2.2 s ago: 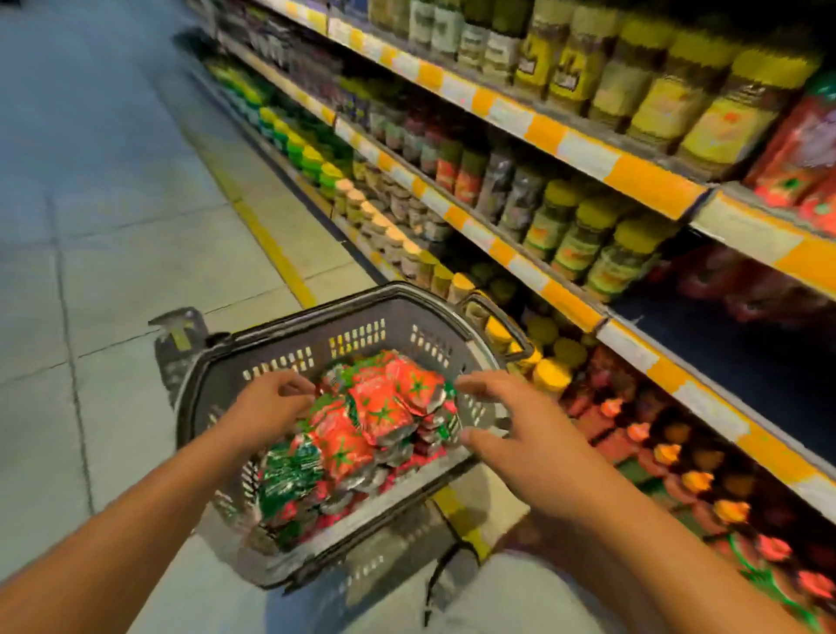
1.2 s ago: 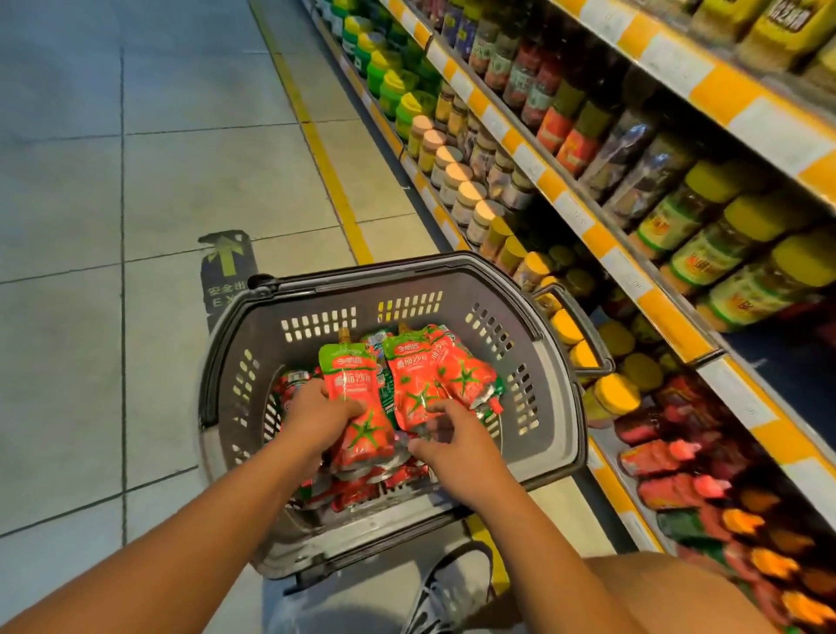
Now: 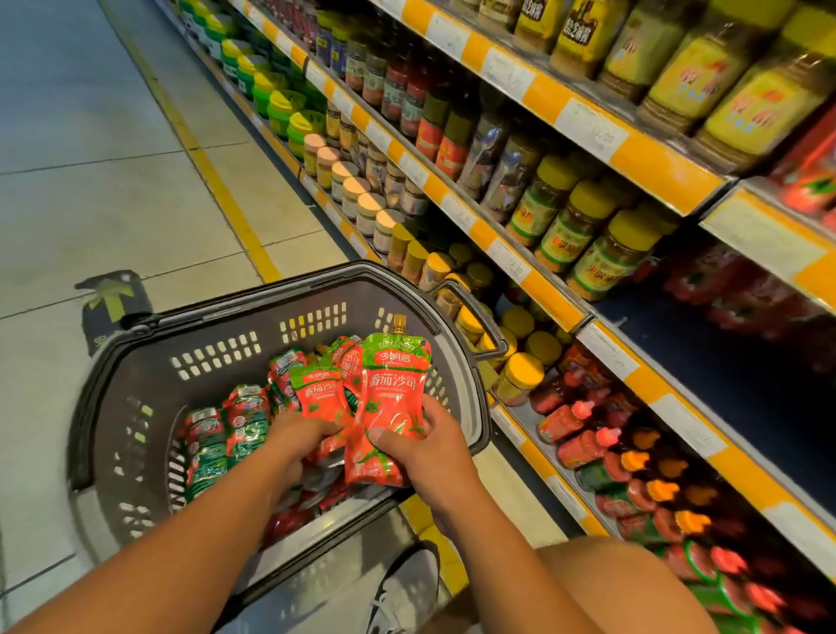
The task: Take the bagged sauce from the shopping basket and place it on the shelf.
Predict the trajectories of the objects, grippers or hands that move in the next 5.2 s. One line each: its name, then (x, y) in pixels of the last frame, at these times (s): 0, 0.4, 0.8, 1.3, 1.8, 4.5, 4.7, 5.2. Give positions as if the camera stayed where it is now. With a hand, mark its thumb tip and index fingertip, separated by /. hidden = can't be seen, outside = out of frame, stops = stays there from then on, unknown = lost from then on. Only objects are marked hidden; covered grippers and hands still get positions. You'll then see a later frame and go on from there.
red ketchup pouch with light green top: (389, 405) (440, 399) (712, 503) outside outside outside outside outside
red ketchup pouch with light green top: (321, 405) (332, 381) (468, 378) outside outside outside outside outside
left hand: (347, 435)/(334, 428) (339, 409)/(337, 392) (497, 454)/(469, 384) outside outside outside outside outside
right hand: (367, 436)/(387, 403) (416, 434)/(439, 398) (701, 588)/(727, 508) outside outside outside outside outside

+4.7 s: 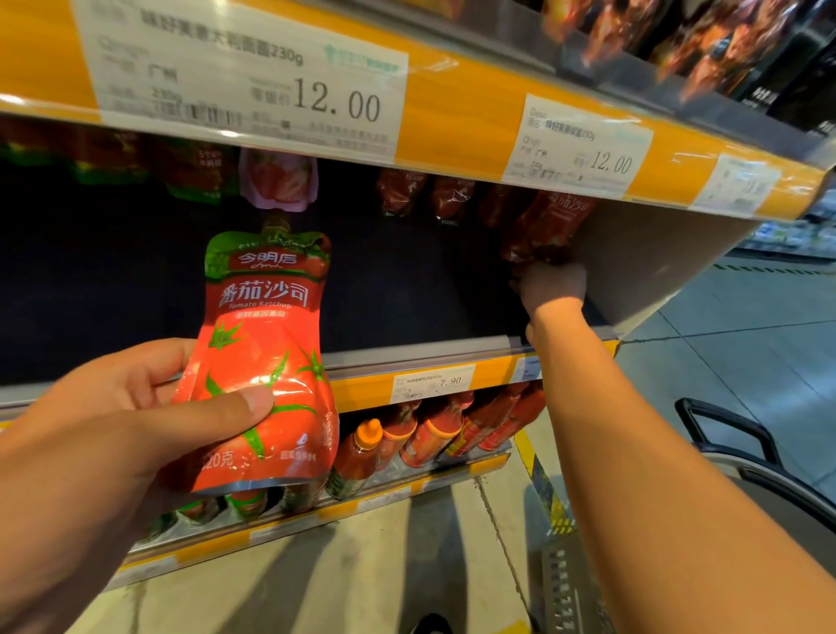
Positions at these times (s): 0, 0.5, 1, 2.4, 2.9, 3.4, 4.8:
red ketchup pouch with light green top: (261, 362) (278, 363) (300, 324) (592, 256) (585, 249) (579, 243) hidden
left hand: (298, 462)/(287, 376) (319, 455)/(305, 374) (326, 389)/(300, 343) (286, 411)/(263, 360) (281, 403)/(275, 373) (276, 396)/(269, 372) unknown
right hand: (521, 267)/(522, 275) (551, 263)/(538, 265) (290, 320)/(298, 298) (584, 313)/(599, 299) unknown

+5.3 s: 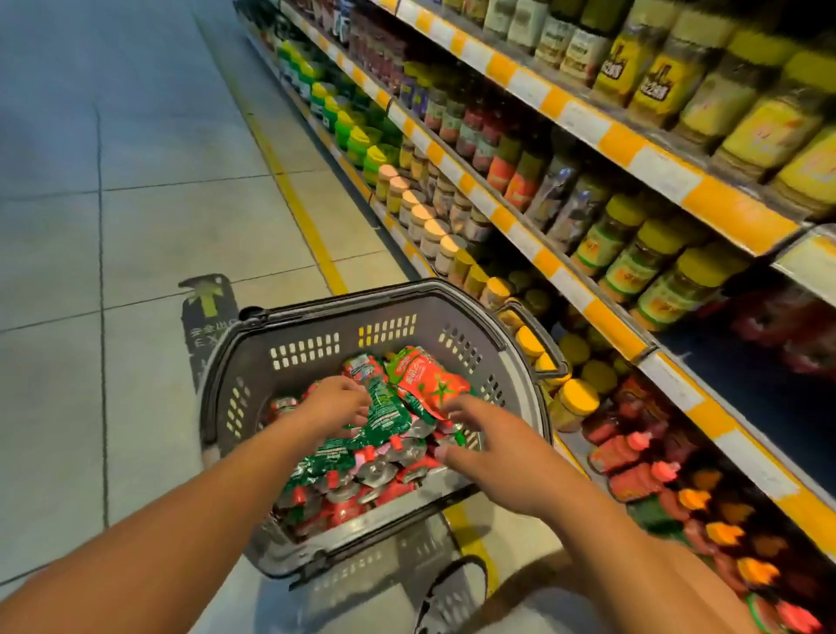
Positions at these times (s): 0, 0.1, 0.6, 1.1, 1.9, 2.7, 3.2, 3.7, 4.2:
red ketchup pouch with light green top: (431, 382) (431, 382) (431, 367) (436, 369) (519, 400) (566, 426) (563, 415) (567, 421) (654, 452)
dark green ketchup pouch with red cap: (376, 399) (376, 399) (376, 399) (376, 399) (376, 399) (376, 399) (376, 399) (381, 400) (399, 366)
left hand: (364, 402)/(365, 406) (390, 407)/(386, 409) (450, 387)/(432, 400) (462, 385)/(429, 391) (499, 439)/(485, 413) (355, 434)/(386, 386) (381, 445)/(381, 399) (390, 434)/(390, 401) (374, 333)/(380, 339)
right hand: (435, 444)/(440, 399) (421, 439)/(426, 402) (456, 444)/(452, 420) (472, 430)/(469, 412) (503, 402)/(499, 395) (538, 430)/(537, 420) (538, 424)/(539, 415) (537, 427)/(540, 417) (609, 444)/(614, 432)

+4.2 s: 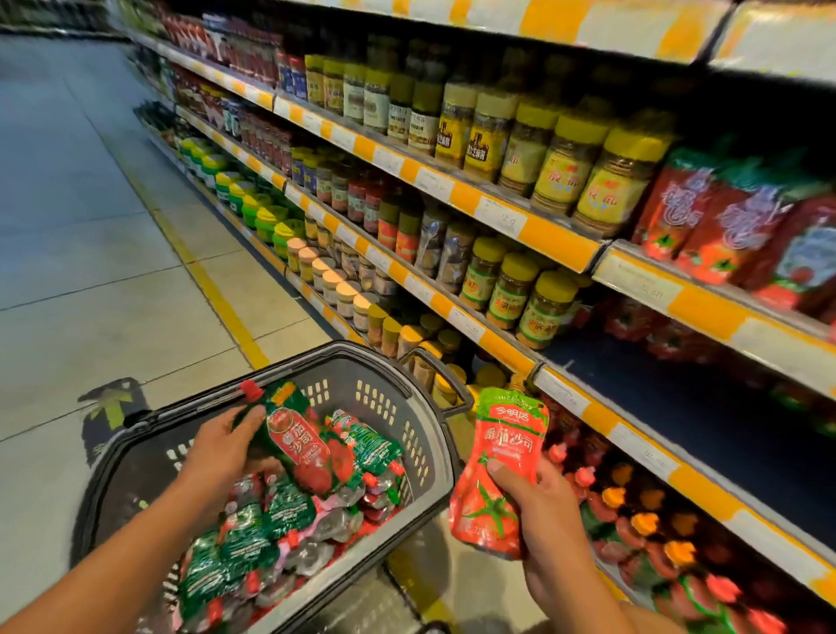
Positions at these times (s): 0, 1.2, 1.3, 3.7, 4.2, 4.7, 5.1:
red ketchup pouch with light green top: (498, 471) outside outside outside outside stops
dark green ketchup pouch with red cap: (300, 438) outside outside outside outside outside outside
left hand: (263, 411)/(273, 415) outside outside outside outside outside outside
right hand: (488, 469)/(494, 456) outside outside outside outside outside outside

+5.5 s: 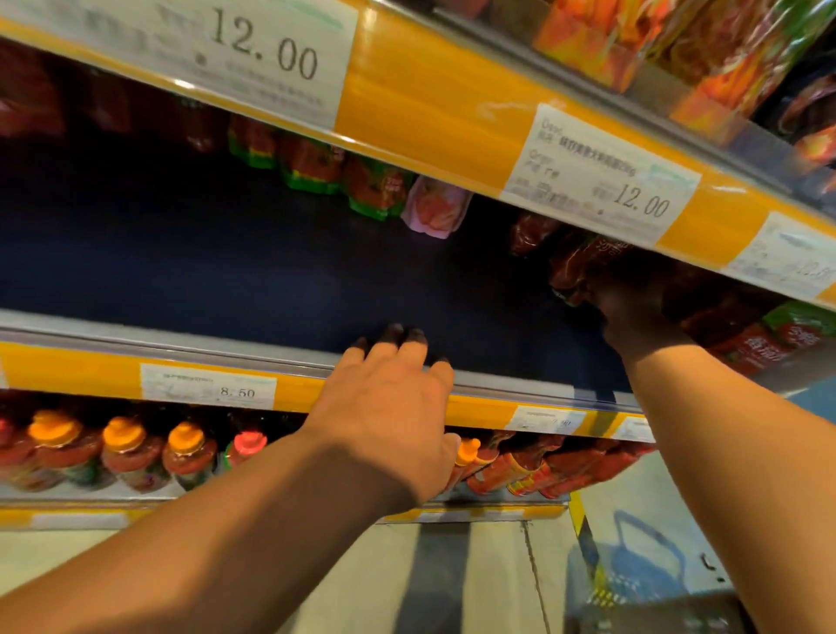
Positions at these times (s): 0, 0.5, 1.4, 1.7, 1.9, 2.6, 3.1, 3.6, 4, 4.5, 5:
left hand: (469, 420)/(457, 340) (470, 422)/(457, 345) (184, 477)/(248, 382) unknown
right hand: (575, 261)/(581, 265) (573, 254)/(586, 245) (361, 548)/(348, 456) unknown

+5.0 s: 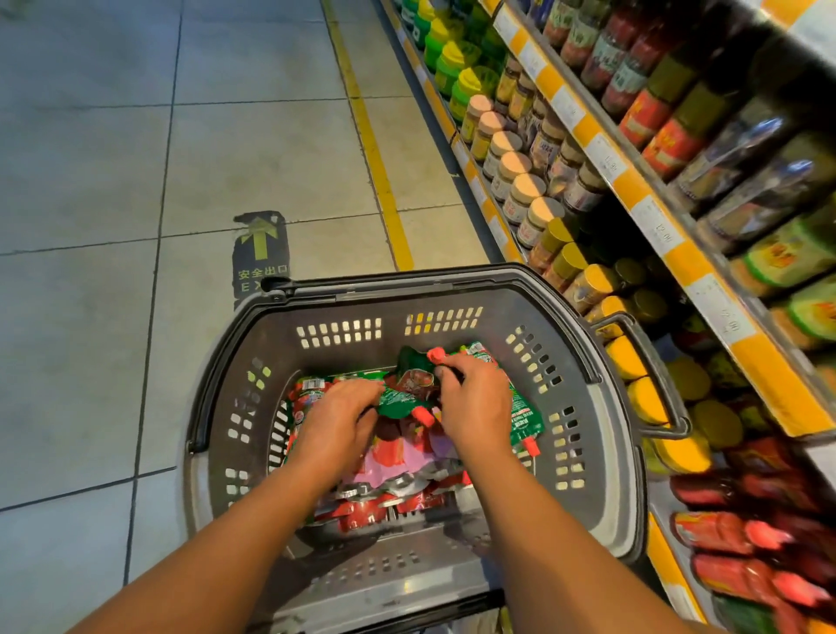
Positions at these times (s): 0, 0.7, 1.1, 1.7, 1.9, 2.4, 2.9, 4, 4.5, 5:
dark green ketchup pouch with red cap: (418, 373) (638, 461) outside hidden hidden hidden hidden hidden hidden hidden
dark green ketchup pouch with red cap: (389, 399) (492, 406) (807, 519) outside outside outside outside outside outside outside
left hand: (373, 413)/(378, 413) (496, 392)/(459, 412) outside unknown
right hand: (444, 366)/(437, 360) (727, 456)/(735, 490) outside unknown

